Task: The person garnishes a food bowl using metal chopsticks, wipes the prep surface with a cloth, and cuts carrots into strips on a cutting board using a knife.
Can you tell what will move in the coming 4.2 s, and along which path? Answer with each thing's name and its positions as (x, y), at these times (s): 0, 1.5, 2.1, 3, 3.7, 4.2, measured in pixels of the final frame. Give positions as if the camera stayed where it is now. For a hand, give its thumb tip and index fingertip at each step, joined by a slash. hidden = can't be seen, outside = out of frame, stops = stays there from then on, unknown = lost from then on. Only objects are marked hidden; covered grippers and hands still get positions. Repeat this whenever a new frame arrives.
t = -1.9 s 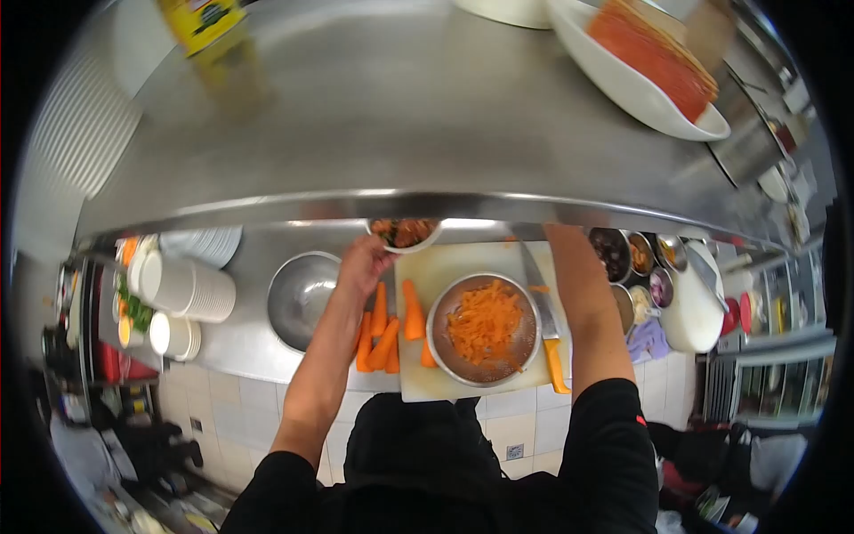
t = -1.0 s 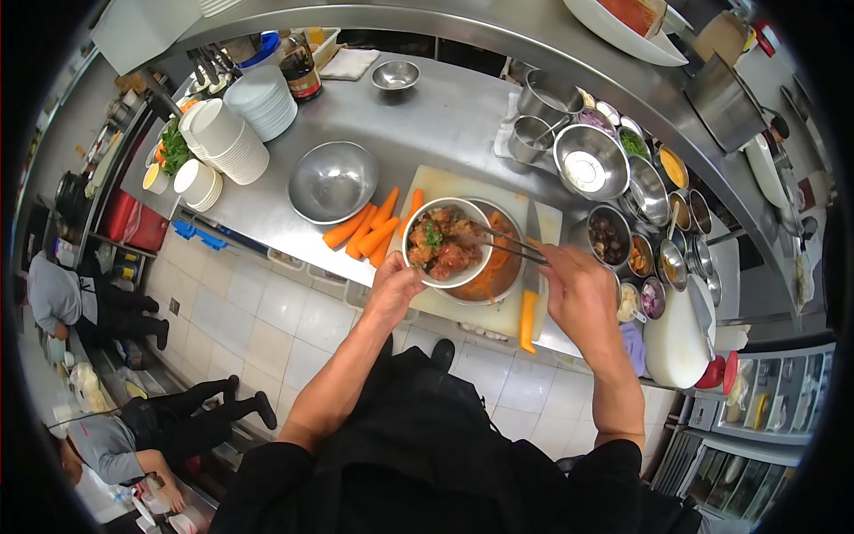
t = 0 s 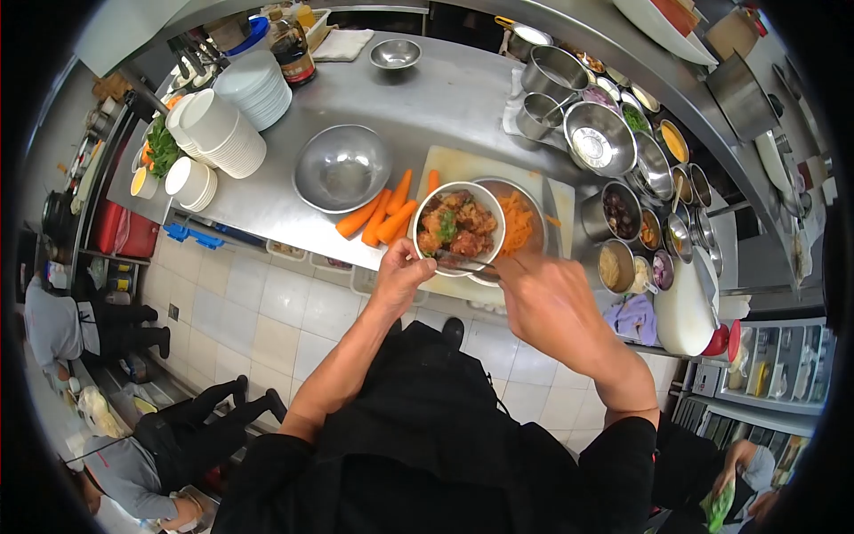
white paper bowl of food: (459, 228) (456, 237) (452, 235) (418, 217) (445, 233) (333, 442)
metal tongs: (475, 264) (565, 238) (546, 247) (496, 207) (497, 246) (363, 411)
green bok choy piece: (444, 230) (455, 232) (458, 236) (427, 215) (449, 228) (334, 432)
left hand: (432, 259)/(417, 256) (431, 263)/(431, 241) (423, 259)/(435, 236) (393, 245)/(404, 222) (431, 274)/(419, 242) (357, 465)/(333, 440)
right hand: (524, 293)/(516, 277) (624, 272)/(617, 251) (595, 275)/(591, 250) (538, 257)/(543, 229) (528, 261)/(529, 240) (403, 395)/(387, 394)

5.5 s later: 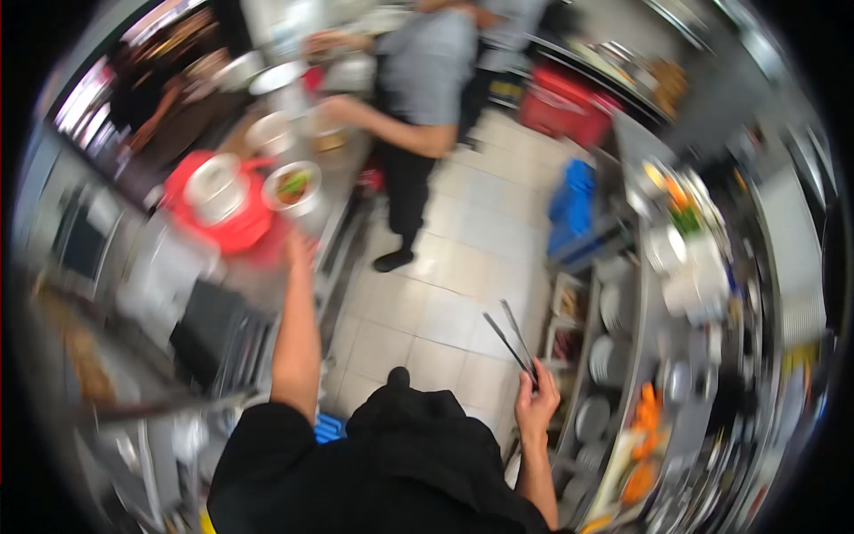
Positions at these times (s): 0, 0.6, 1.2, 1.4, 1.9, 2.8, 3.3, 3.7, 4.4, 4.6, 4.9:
metal tongs: (514, 343) (688, 483) hidden hidden hidden hidden hidden hidden hidden hidden hidden
steel colander: (639, 482) (639, 482) (639, 482) (639, 482) (678, 450) (577, 443) outside outside outside outside outside
pile of carrot peels: (639, 482) (639, 482) (639, 482) (639, 482) (672, 452) (555, 435) (490, 521) outside outside stops
left hand: (295, 225)/(297, 229) (406, 387)/(400, 389) (604, 443)/(602, 435) (631, 472)/(621, 468) (673, 443)/(672, 440) (574, 426)/(573, 426) (512, 526)/(512, 526) outside outside/(462, 530) outside outside
right hand: (527, 374)/(535, 360) (677, 490)/(679, 494) (640, 509)/(640, 508) (639, 508)/(638, 508) (630, 510)/(631, 509) (610, 478)/(618, 470) outside outside outside outside outside

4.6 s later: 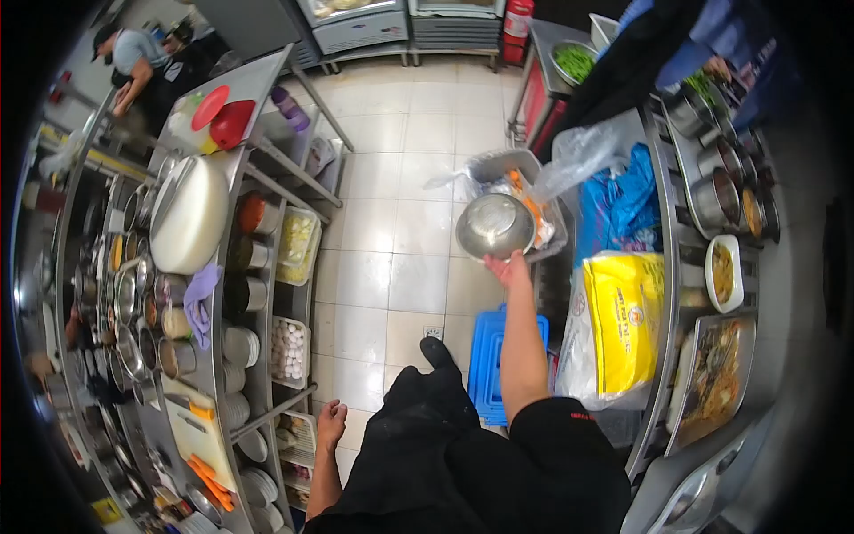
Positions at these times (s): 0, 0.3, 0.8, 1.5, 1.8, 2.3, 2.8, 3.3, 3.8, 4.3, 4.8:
steel colander: (495, 228) (346, 280) (222, 456) (222, 463) (197, 442) (184, 438) stops
steel mixing bowl: (205, 503) (205, 503) (205, 503) (205, 503) (205, 503) (205, 503) (206, 504) (221, 532) outside outside outside
left hand: (343, 406)/(337, 401) (327, 412)/(324, 404) (241, 483)/(231, 473) (234, 488)/(234, 479) (207, 462)/(208, 456) (210, 473)/(212, 470) (224, 517)/(229, 516) outside outside outside outside
right hand: (516, 246)/(498, 250) (381, 313)/(381, 306) (220, 446)/(207, 428) (344, 377)/(347, 379) (369, 358)/(374, 354) (441, 244)/(450, 239) (290, 375)/(289, 366) (231, 513)/(223, 509) outside outside outside

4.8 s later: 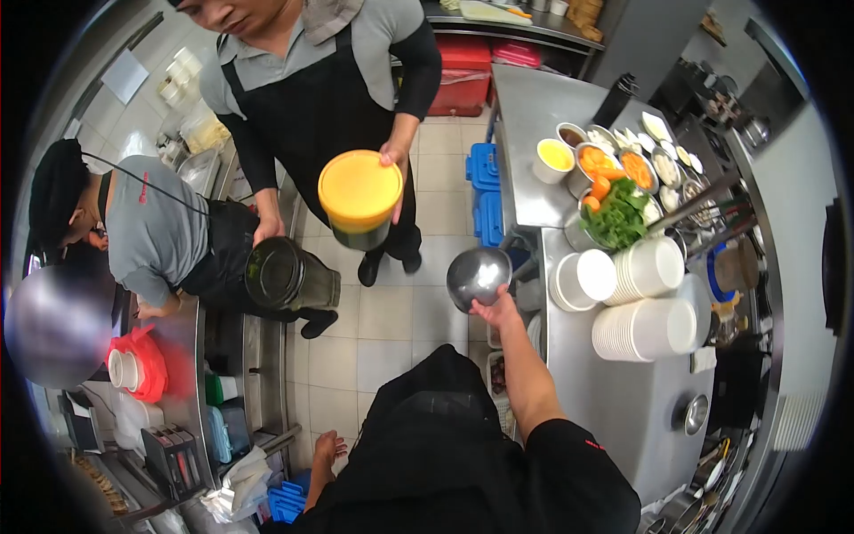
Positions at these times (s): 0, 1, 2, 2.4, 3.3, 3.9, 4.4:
left hand: (334, 431)/(338, 432) (364, 359)/(368, 369) (380, 346)/(382, 355) (362, 265)/(361, 273) (440, 303)/(435, 302) (482, 499)/(487, 492) outside
right hand: (502, 280)/(483, 289) (504, 156)/(510, 150) (462, 186)/(481, 174) (447, 233)/(452, 233) (513, 506)/(519, 508) outside outside

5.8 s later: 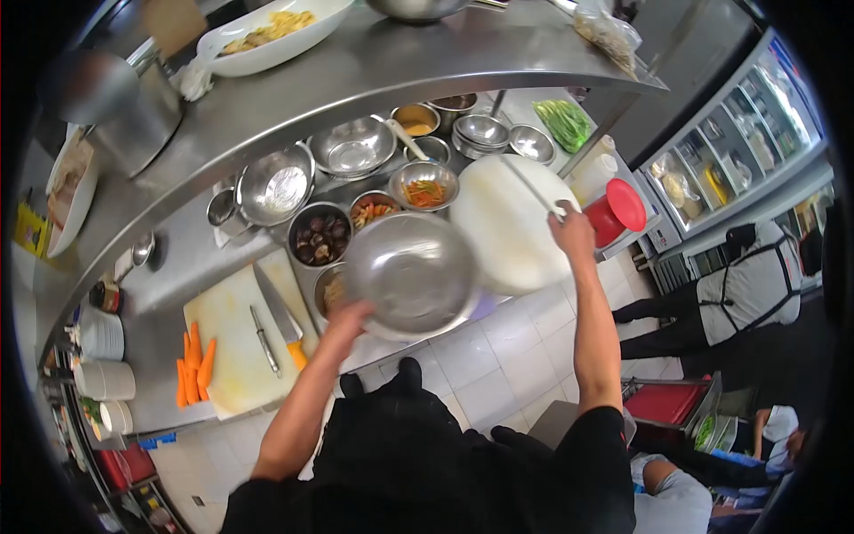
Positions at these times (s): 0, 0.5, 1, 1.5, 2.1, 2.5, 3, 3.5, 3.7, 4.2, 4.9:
steel colander: (408, 275) (505, 217) (505, 217) (505, 217) (505, 217) (505, 217) (502, 219) (273, 280) (248, 280) stops
yellow-handled knife: (286, 327) (286, 327) (286, 327) (289, 331) (538, 238) (572, 227) (552, 219) stops
steel cleaver: (531, 188) (512, 198) (435, 217) (530, 242) (641, 290) (658, 304) (608, 242) (392, 218) (292, 263) (189, 321) (147, 347)
metal vegetable peeler: (264, 339) (264, 339) (264, 339) (264, 339) (264, 339) (264, 339) (264, 339) (264, 339) (258, 340) (243, 342) hidden
left hand: (370, 306)/(370, 302) (424, 288)/(415, 271) (268, 347)/(256, 346) (300, 346)/(285, 346) (560, 248)/(529, 232) (587, 233)/(569, 234) (511, 257)/(516, 266) (280, 324)/(287, 326) (257, 311)/(266, 321) (241, 366)/(241, 359) (71, 363)/(73, 363)
right hand: (552, 218)/(561, 202) (537, 255)/(534, 259) (456, 283)/(464, 290) (524, 309)/(531, 329) (613, 341)/(607, 358) (631, 358)/(623, 374) (596, 310)/(592, 325) (431, 291)/(437, 303) (338, 325)/(351, 337) (222, 361)/(235, 371) (170, 380)/(178, 389)

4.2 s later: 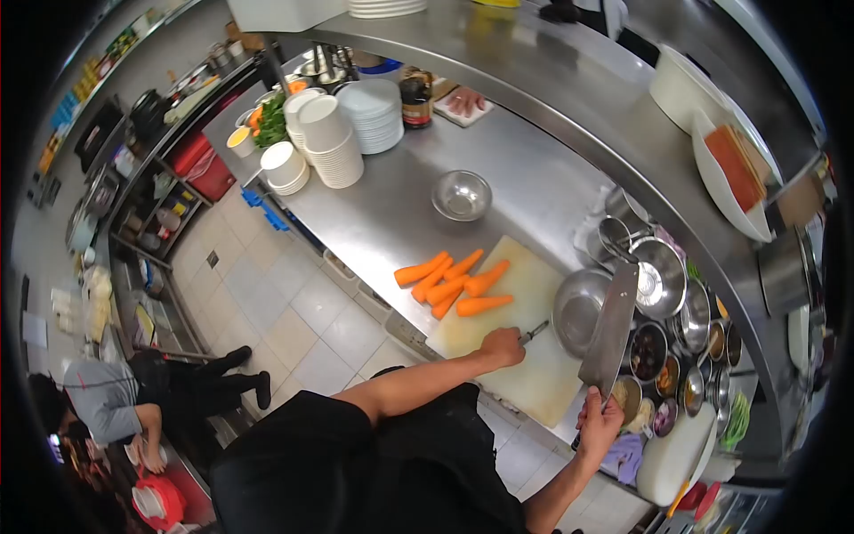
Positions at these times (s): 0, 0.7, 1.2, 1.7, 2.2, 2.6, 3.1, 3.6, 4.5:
steel cleaver: (610, 331) (513, 257) (479, 238) (520, 313) (570, 398) (585, 526) (550, 533) (535, 525) (480, 531)
purple cloth: (623, 457) (623, 457) (623, 457) (623, 457) (623, 457) (623, 457) (623, 444) (600, 428) (474, 499)
left hand: (515, 349)/(514, 341) (311, 81)/(311, 84) (338, 85)/(336, 85) (299, 90)/(303, 87) (517, 291)/(515, 289) (608, 467)/(623, 467) (602, 453)/(613, 439) (574, 443)/(580, 429) (497, 499)/(487, 516)
right hand: (594, 386)/(589, 400) (496, 307)/(493, 322) (453, 283)/(445, 299) (499, 350)/(499, 370) (558, 441)/(555, 449) (549, 533)/outside outside (493, 529)/(476, 527) outside/(425, 531)

